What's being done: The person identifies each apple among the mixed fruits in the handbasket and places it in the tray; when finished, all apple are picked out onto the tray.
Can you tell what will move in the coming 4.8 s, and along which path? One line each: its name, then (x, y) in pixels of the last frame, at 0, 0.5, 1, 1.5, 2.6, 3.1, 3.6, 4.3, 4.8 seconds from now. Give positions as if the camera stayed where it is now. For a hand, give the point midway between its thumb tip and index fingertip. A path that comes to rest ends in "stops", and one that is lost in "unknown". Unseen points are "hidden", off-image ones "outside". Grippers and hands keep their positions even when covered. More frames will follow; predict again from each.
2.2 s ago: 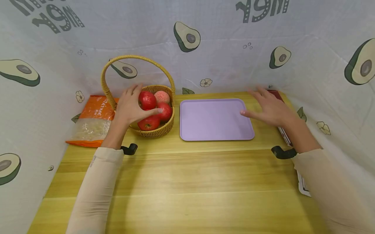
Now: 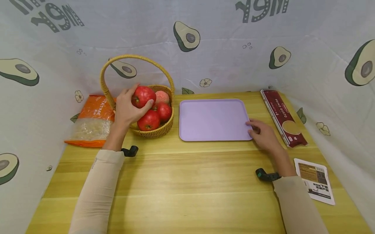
red apple: (144, 98) (145, 99) (158, 105) (178, 108) (200, 104) stops
left hand: (152, 91) (152, 96) (167, 101) (186, 106) (208, 101) (206, 98) (206, 100) (206, 104) (202, 108)

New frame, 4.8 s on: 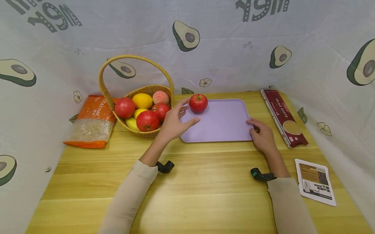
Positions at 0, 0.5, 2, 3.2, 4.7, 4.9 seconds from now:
red apple: (148, 121) (148, 121) (148, 120) (147, 118) (164, 115) (173, 115)
left hand: (201, 108) (175, 110) (162, 119) (154, 116) (172, 111) (181, 111)

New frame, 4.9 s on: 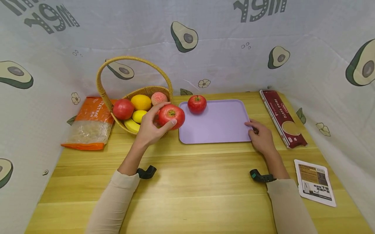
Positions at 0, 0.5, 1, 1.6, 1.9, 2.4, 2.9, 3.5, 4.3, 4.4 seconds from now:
red apple: (171, 116) (198, 117) (217, 110) (222, 104) stops
left hand: (180, 112) (205, 111) (225, 105) (229, 99) (231, 100) (230, 100) (230, 102) (221, 111) (164, 102) (157, 100)

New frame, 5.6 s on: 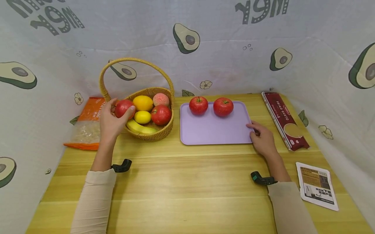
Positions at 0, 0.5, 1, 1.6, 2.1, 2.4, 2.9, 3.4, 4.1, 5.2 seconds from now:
red apple: (124, 109) (124, 109) (125, 110) (127, 111) (129, 110) (128, 112) (130, 113) (137, 112) (156, 111) (193, 119)
left hand: (130, 102) (130, 105) (132, 106) (132, 106) (134, 106) (134, 109) (138, 109) (147, 108) (165, 109) (202, 118)

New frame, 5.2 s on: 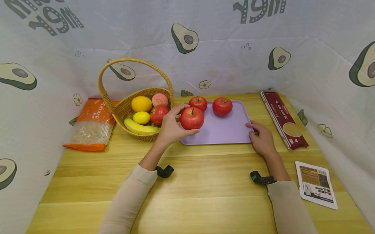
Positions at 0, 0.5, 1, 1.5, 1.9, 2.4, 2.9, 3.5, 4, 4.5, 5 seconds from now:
red apple: (192, 119) (196, 121) (198, 124) stops
left hand: (202, 118) (205, 121) (207, 123) (208, 125) (205, 125) (182, 116) (166, 110) (162, 110) (165, 111) stops

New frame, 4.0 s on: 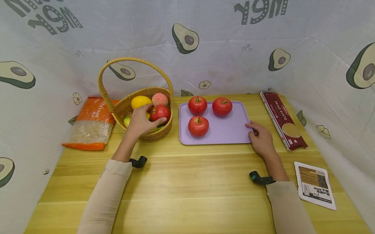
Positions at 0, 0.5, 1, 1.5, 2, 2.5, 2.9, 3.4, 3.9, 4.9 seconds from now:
red apple: (161, 114) (160, 114) (161, 114) (160, 112) (159, 110) (160, 112) (171, 115) (196, 116) (221, 121) (227, 123)
left hand: (165, 111) (166, 112) (166, 112) (166, 110) (166, 107) (169, 109) (180, 114) (205, 114) (229, 120) (235, 121)

